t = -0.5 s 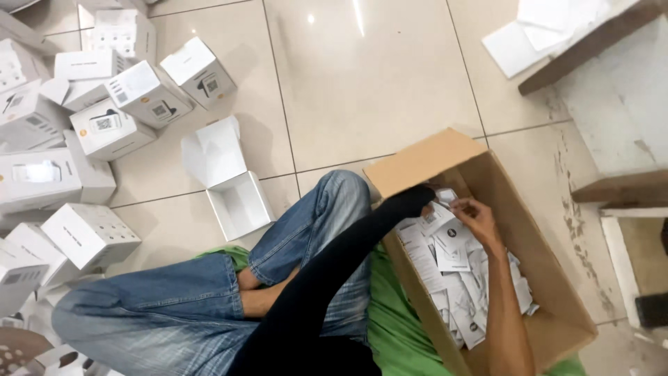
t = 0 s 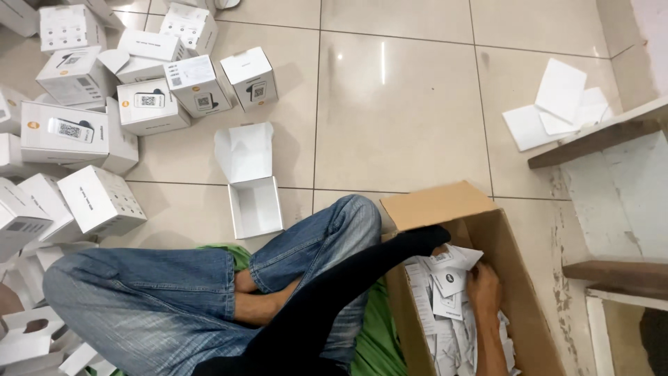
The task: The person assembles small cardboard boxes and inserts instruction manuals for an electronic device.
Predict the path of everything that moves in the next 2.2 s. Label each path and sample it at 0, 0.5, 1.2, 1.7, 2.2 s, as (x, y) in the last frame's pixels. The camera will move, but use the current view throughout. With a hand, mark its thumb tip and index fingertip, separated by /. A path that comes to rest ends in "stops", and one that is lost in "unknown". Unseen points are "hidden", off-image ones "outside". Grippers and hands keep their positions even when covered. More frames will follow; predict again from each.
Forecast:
white instruction leaflets: (455, 261) (350, 240) (245, 249) (218, 238) (251, 229)
left hand: (440, 243)/(446, 237) (343, 242)/(346, 227) (236, 264)/(238, 255) (213, 249)/(206, 238) (247, 243)/(241, 225)
right hand: (471, 272)/(474, 264) (424, 254)/(408, 247) (258, 244)/(256, 244) (234, 247)/(240, 234) (253, 231)/(248, 216)

